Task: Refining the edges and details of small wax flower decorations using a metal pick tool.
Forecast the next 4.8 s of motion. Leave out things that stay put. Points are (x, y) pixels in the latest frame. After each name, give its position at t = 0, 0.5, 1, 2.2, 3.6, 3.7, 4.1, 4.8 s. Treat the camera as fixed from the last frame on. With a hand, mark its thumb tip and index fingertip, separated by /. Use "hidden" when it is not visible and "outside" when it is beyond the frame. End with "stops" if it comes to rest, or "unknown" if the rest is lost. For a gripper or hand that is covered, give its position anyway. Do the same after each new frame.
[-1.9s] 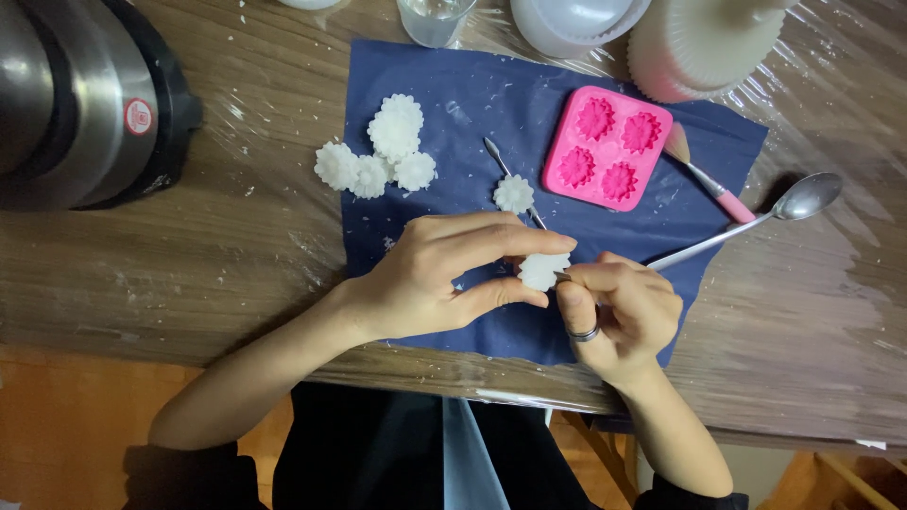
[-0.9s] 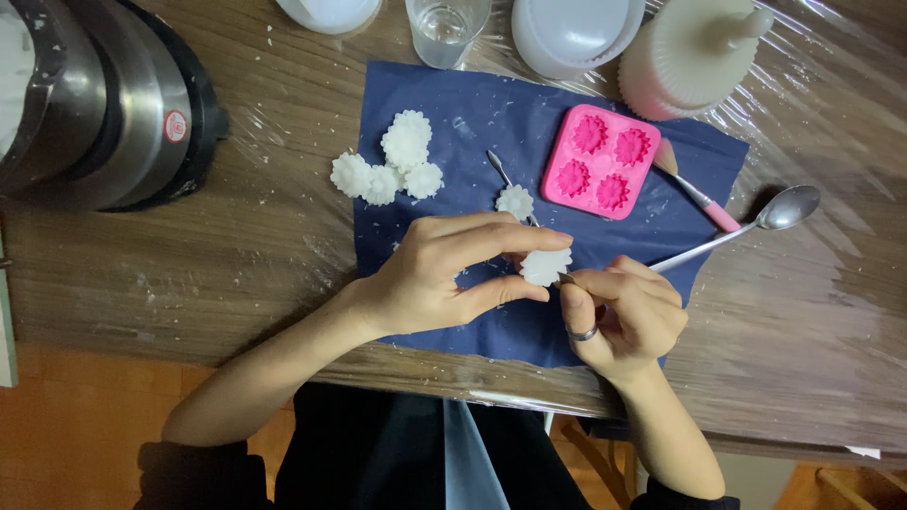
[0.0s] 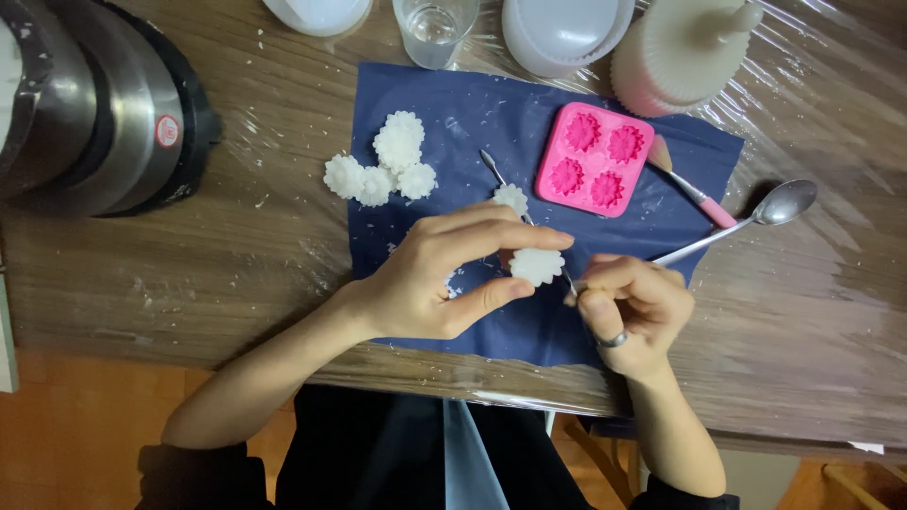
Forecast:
small metal trimming tool: (580, 288) (563, 285) (563, 280) (571, 284) (558, 282) (557, 281) (585, 284) (558, 286)
left hand: (532, 285)/(562, 244) (545, 307)/(567, 244) (547, 288)/(557, 247) (545, 292)/(551, 237) (541, 291)/(553, 248) (541, 291)/(553, 248) (542, 289)/(557, 242) (543, 299)/(556, 238)
right hand: (590, 293)/(582, 300) (573, 295)/(573, 293) (571, 288)/(574, 291) (584, 292)/(583, 299) (563, 289)/(564, 291) (561, 289)/(563, 293) (602, 284)/(593, 294) (569, 294)/(571, 296)

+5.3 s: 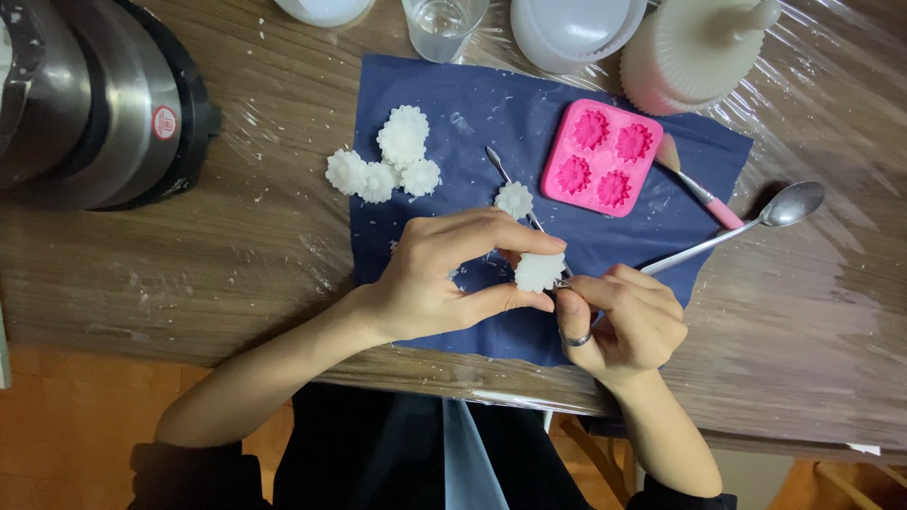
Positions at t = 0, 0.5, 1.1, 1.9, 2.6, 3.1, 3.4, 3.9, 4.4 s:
white wax flower: (539, 271) (538, 277) (537, 280) (538, 279) (535, 274) (515, 246) (500, 232) (502, 207) (519, 211)
small metal trimming tool: (561, 285) (557, 288) (568, 293) (557, 289) (566, 300) (545, 269) (563, 269) (676, 207) (678, 224)
left hand: (553, 301)/(555, 248) (550, 310)/(554, 256) (549, 321)/(556, 257) (551, 312)/(554, 257) (547, 315)/(555, 252) (563, 293)/(556, 260) (539, 246)/(553, 242) (530, 237)/(544, 216) (527, 223)/(554, 202)
right hand: (570, 292)/(572, 294) (560, 298)/(563, 300) (579, 304)/(580, 306) (562, 294)/(560, 298) (577, 306)/(578, 307) (559, 281)/(559, 285) (572, 273)/(562, 280) (679, 201)/(669, 218) (707, 193)/(689, 205)

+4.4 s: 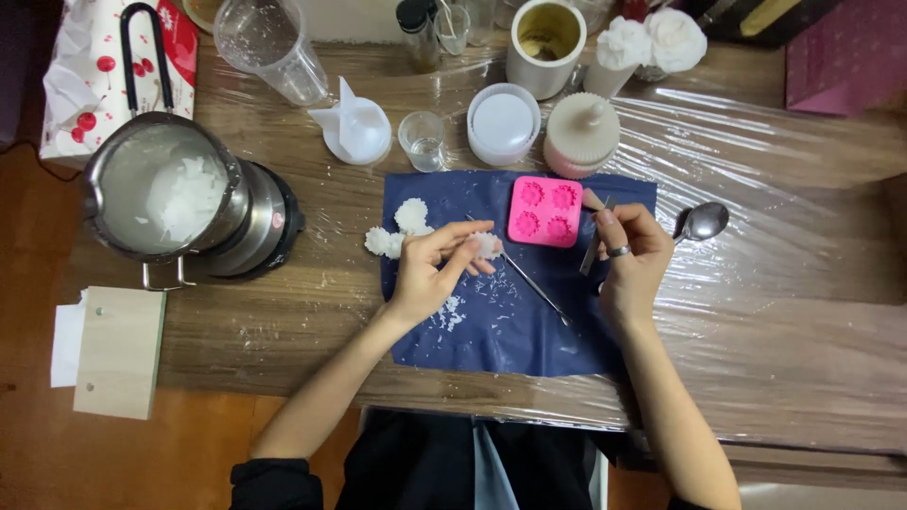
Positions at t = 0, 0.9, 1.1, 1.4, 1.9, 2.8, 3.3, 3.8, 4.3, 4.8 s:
white wax flower: (485, 245) (482, 230) (489, 250) hidden hidden (524, 189) stops
white wax flower: (490, 246) (490, 246) (490, 246) (490, 246) (490, 246) (491, 234) hidden hidden hidden (494, 220)
small metal trimming tool: (594, 237) (584, 234) (584, 239) (590, 242) (600, 237) (598, 232) (590, 232) (559, 242) (559, 234) (568, 255)
left hand: (477, 240)/(492, 226) (481, 255)/(478, 202) (493, 268)/(489, 227) (488, 246)/(477, 253) (545, 193)/(532, 192) (516, 250)/(512, 225) (531, 211)/(534, 167) (424, 230)/(413, 203) (416, 220)/(412, 205) (483, 227)/(504, 189)
right hand: (601, 212)/(598, 224) (588, 215)/(587, 229) (586, 219)/(587, 230) (595, 216)/(594, 226) (598, 203)/(596, 220) (597, 205)/(597, 213) (592, 206)/(592, 217) (564, 225)/(566, 239) (566, 222)/(559, 226) (577, 239)/(571, 239)

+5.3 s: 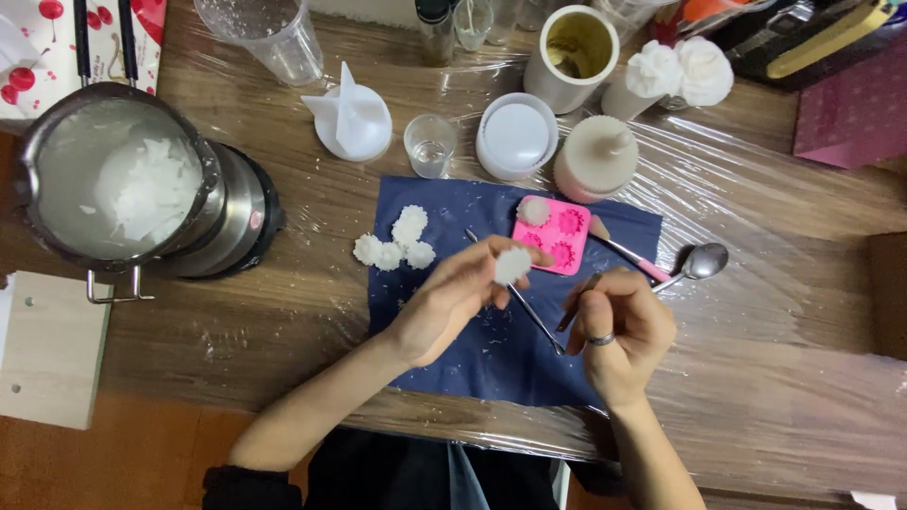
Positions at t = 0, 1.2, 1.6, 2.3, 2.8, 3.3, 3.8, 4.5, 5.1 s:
white wax flower: (512, 265) (518, 303) (514, 307) (514, 304) (513, 307) (513, 308) (516, 305) stops
small metal trimming tool: (577, 305) (546, 323) (542, 326) (540, 324) (540, 324) (541, 324) (542, 322) (540, 322) (534, 317)
left hand: (491, 257)/(531, 252) (521, 326)/(520, 271) stops
right hand: (587, 290)/(579, 294) (557, 333)/(557, 333) (549, 336)/(550, 327) (546, 336)/(548, 326) (546, 335)/(548, 327) (547, 335)/(550, 327) (548, 334)/(551, 325) (545, 331)/(549, 325) (542, 326)/(543, 321)

